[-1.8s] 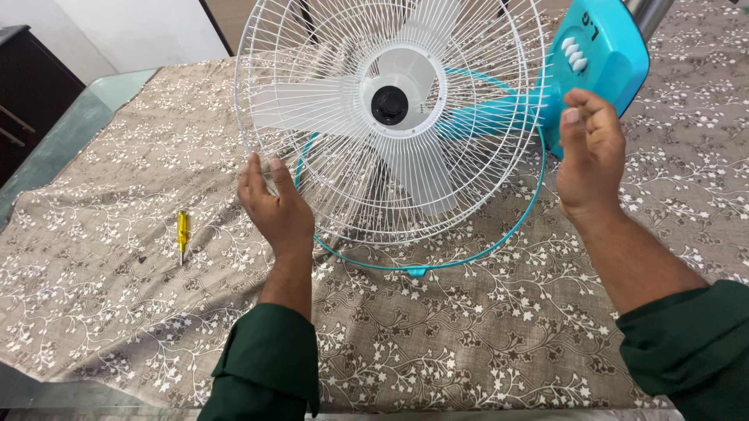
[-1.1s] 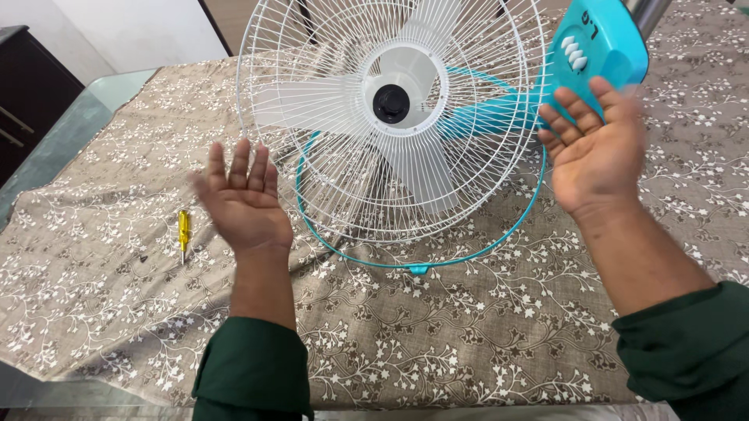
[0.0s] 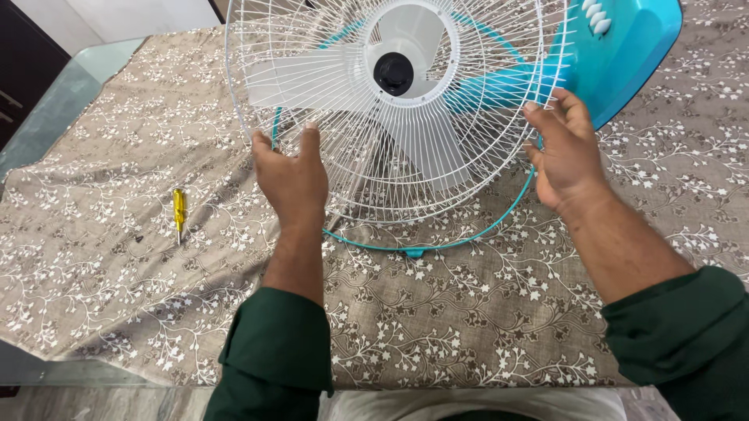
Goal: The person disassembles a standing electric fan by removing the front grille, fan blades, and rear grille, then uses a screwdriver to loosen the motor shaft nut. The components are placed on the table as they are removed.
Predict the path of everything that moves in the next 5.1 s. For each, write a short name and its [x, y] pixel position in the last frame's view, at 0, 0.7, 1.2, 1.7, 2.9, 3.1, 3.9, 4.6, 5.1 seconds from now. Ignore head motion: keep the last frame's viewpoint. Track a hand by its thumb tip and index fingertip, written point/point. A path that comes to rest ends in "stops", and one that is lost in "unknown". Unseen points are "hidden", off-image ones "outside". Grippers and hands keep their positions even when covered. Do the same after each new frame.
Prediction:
white wire front grille: [410, 58] [403, 56] [378, 49] [301, 83] [145, 139] [168, 115] [202, 118] stops
teal plastic rim ring: [407, 132] [407, 132] [407, 132] [407, 132] [407, 132] [407, 132] [421, 137] [423, 134] [388, 53]
left hand: [312, 124]/[254, 132] [314, 134]/[294, 144] [297, 136]/[263, 144] [173, 216]/[219, 206] [119, 224]/[134, 214] [164, 179]/[171, 174] [293, 191]/[299, 189] [307, 199]/[311, 190] [278, 182]/[283, 170]
right hand: [531, 110]/[550, 91] [533, 114]/[561, 86] [530, 117]/[563, 72] [457, 163]/[497, 86] [390, 285]/[384, 259] [390, 286]/[386, 261] [434, 210]/[442, 190] [543, 150]/[530, 159] [520, 108]/[539, 82]

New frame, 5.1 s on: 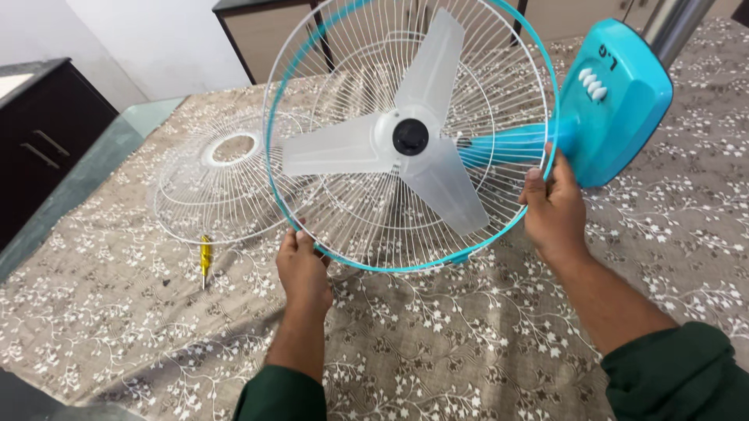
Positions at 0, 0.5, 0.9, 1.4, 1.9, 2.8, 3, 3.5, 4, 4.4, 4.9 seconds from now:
teal plastic rim ring: [411, 125] [332, 133] [195, 142] [143, 232] [114, 242] [115, 249] stops
yellow screwdriver: [206, 258] [206, 258] [206, 258] [206, 258] [206, 258] [235, 280] [236, 284] [291, 242] [513, 243] [693, 233] [690, 255]
left hand: [302, 231]/[306, 219] [250, 256]/[261, 249] [179, 312]/[182, 296] [133, 326]/[149, 322] [194, 288]/[187, 290] [259, 305]/[240, 298] [242, 299]/[218, 290] [282, 270]/[275, 270] [412, 258]/[404, 257] [329, 247]/[300, 243] [345, 247]/[319, 226]
right hand: [530, 167]/[546, 144] [466, 196]/[487, 148] [412, 252]/[410, 202] [416, 302]/[413, 281] [415, 304]/[416, 283] [414, 300]/[417, 284] [416, 301]/[417, 285] [429, 272]/[429, 245] [509, 234]/[496, 234] [670, 242]/[714, 236] [522, 215]/[552, 192]

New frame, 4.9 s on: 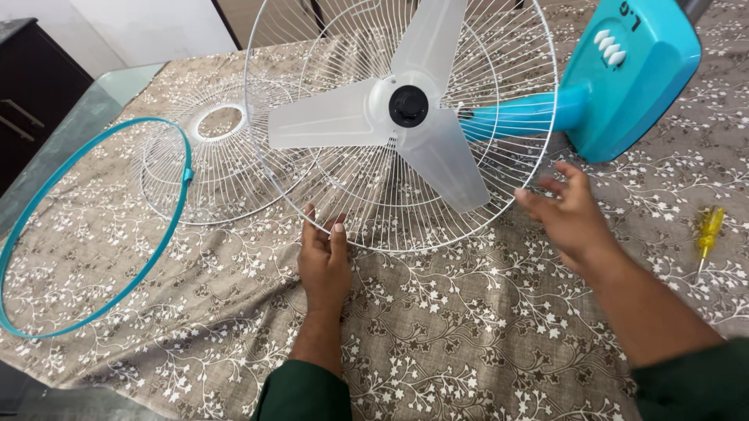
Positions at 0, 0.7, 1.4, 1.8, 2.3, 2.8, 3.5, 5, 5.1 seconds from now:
teal fan body with rear grille: [487, 120] [480, 119] [485, 123] [482, 133] [469, 139] stops
black round blade cap: [407, 106] [407, 106] [407, 106] [407, 106] [407, 106] [407, 106] [407, 106] [398, 122] [400, 120]
left hand: [338, 226]/[311, 203] [345, 232]/[310, 201] [342, 241]/[306, 208] [331, 231]/[307, 221] [347, 214]/[331, 200] [402, 164]/[396, 110] [365, 187]/[347, 141] [387, 228]/[352, 201] [395, 237]/[363, 210]
right hand: [525, 193]/[557, 168] [501, 195]/[508, 169] [502, 200]/[511, 178] [514, 215]/[543, 197] [457, 196]/[475, 150] [438, 206]/[470, 150] [429, 160]/[452, 115] [392, 131]/[419, 108] [389, 127]/[436, 115]

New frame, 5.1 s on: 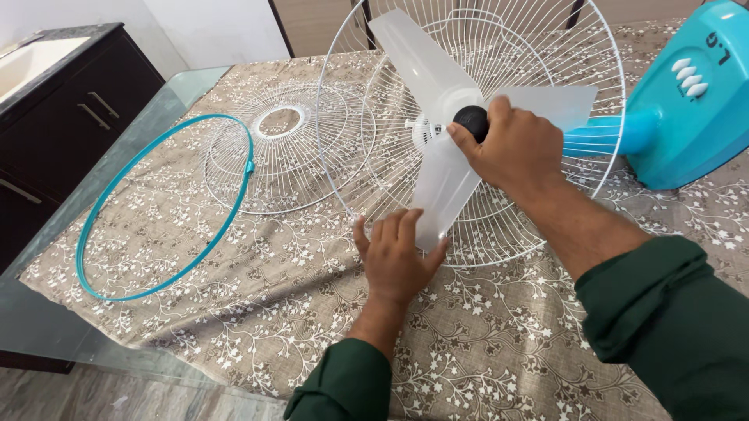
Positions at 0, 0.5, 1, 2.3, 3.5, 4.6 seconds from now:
left hand: [446, 238]/[418, 209] [452, 245]/[435, 217] [436, 245]/[427, 214] [446, 248]/[408, 196] [440, 246]/[405, 206] [441, 244]/[406, 203]
right hand: [451, 131]/[498, 124] [451, 120]/[491, 133] [455, 135]/[493, 133] [464, 148]/[462, 119] [473, 131]/[466, 107] [469, 152]/[493, 122]

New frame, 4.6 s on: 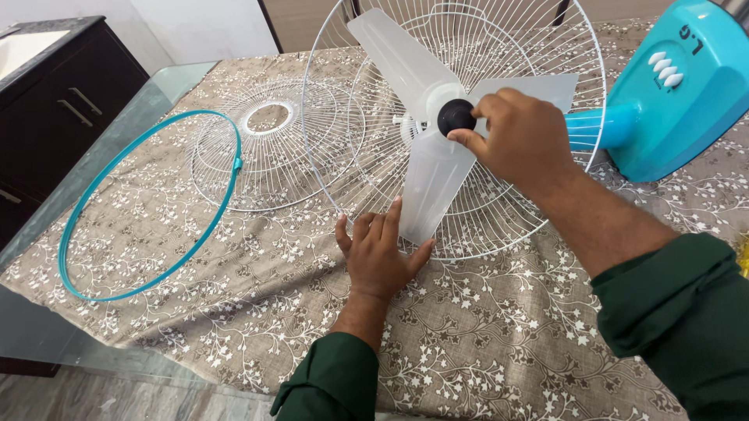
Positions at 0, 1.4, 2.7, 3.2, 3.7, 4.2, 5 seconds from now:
black round blade cap: [456, 118] [457, 117] [508, 266] [565, 250] hidden hidden hidden
left hand: [431, 238]/[396, 198] [431, 237]/[395, 198] [428, 232]/[391, 189] [419, 225]/[388, 179] [414, 226]/[377, 189] [412, 228]/[382, 193] [435, 240]/[388, 203]
right hand: [458, 146]/[481, 116] [461, 140]/[488, 124] [520, 279]/[496, 258] [574, 267]/[564, 227] [477, 129]/[450, 150] [460, 112]/[448, 119] [461, 115]/[455, 123]

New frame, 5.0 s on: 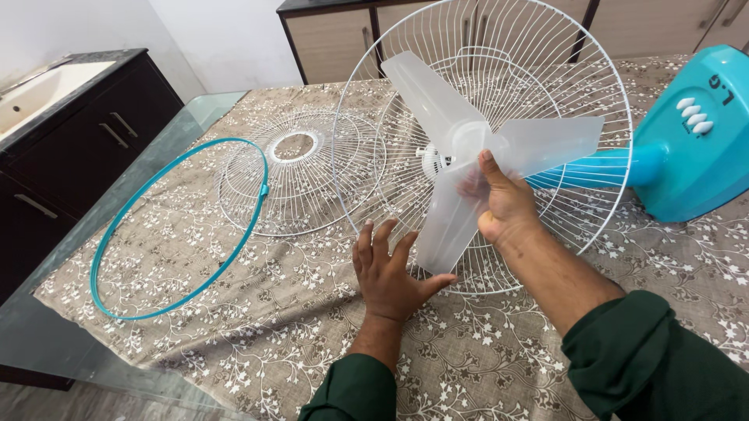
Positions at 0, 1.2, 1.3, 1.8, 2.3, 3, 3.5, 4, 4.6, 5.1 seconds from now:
translucent three-blade propeller: [476, 153] [421, 193] [370, 185] [186, 242] [249, 335] [207, 274] [218, 241] [210, 240] [205, 235] [203, 229]
left hand: [459, 275]/[412, 235] [435, 283]/[367, 231] [406, 274]/[331, 234] [256, 293]/[176, 295] outside/[196, 367] [212, 353]/[162, 318] [182, 304]/[156, 290] [225, 267]/[209, 254] [233, 266]/[219, 250] [231, 260]/[222, 249]
right hand: [487, 152]/[480, 159] [454, 233]/[451, 220] [440, 255]/[438, 239] [421, 327]/[422, 289] [421, 328]/[424, 294] [423, 328]/[427, 296] stops

